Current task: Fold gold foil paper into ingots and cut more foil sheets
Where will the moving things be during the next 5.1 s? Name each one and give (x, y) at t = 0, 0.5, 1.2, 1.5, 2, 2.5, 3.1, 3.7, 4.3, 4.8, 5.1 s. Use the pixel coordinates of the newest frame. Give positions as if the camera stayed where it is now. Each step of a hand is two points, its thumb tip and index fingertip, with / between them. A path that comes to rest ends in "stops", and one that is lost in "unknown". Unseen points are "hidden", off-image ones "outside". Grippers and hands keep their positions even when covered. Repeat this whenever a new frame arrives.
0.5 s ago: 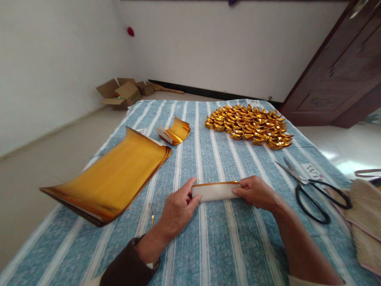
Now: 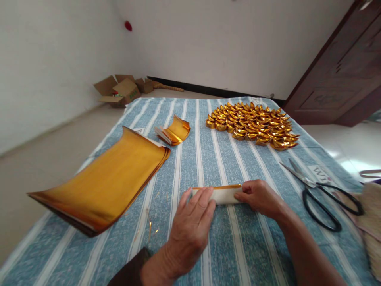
left hand: (208, 212)/(216, 205) (230, 233)/(229, 212) (227, 230)/(229, 210) (227, 229)/(229, 210) (228, 230)/(228, 210) (229, 230)/(229, 210) (231, 232)/(230, 209) (230, 236)/(230, 214) (227, 233)/(226, 211) (227, 233)/(226, 212) (229, 234)/(231, 211)
right hand: (237, 194)/(247, 202) (236, 195)/(247, 202) (236, 194)/(244, 201) (236, 194)/(243, 201) (235, 193)/(244, 200) (237, 194)/(239, 195) (229, 198)/(233, 197) (227, 199)/(231, 198) (234, 198)/(234, 195) (246, 196)/(242, 194) (220, 198)/(221, 202)

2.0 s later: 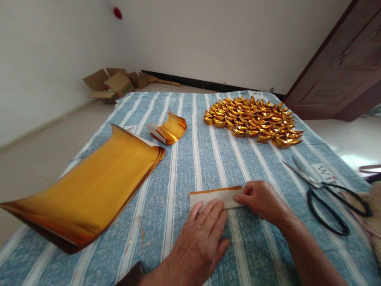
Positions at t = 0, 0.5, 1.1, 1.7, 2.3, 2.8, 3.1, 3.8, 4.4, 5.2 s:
left hand: (229, 237)/(229, 215) (230, 238)/(229, 214) (232, 239)/(231, 215) (231, 244)/(231, 219) (228, 240)/(227, 216) (227, 240)/(227, 217) (229, 242)/(232, 216) (206, 236)/(206, 219) (194, 233)/(197, 217) (195, 232)/(200, 218)
right hand: (236, 196)/(245, 203) (238, 196)/(239, 197) (229, 201)/(233, 200) (228, 202)/(232, 201) (234, 201)/(235, 197) (248, 200)/(244, 198) (219, 202)/(221, 206) (221, 199)/(220, 202) (221, 198)/(220, 202) (234, 191)/(235, 192)

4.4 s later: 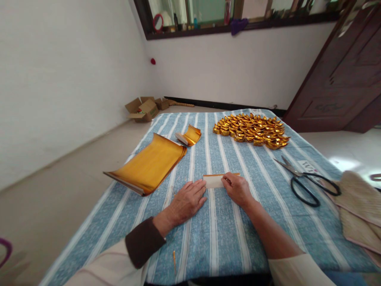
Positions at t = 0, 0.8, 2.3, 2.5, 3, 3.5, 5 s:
small gold foil sheet with white backing: (221, 181) (220, 180) (222, 180) (220, 181) (216, 183) (219, 183) (216, 187)
left hand: (205, 198)/(207, 190) (206, 196)/(209, 190) (207, 189)/(209, 190) (209, 190)/(210, 193) (212, 194)/(209, 187) (213, 195)/(210, 185) (199, 181)/(199, 172)
right hand: (223, 179)/(223, 183) (234, 175)/(235, 178) (213, 191)/(215, 197) (215, 191)/(217, 198) (212, 196)/(217, 202) (228, 174)/(231, 164) (228, 180)/(230, 170)

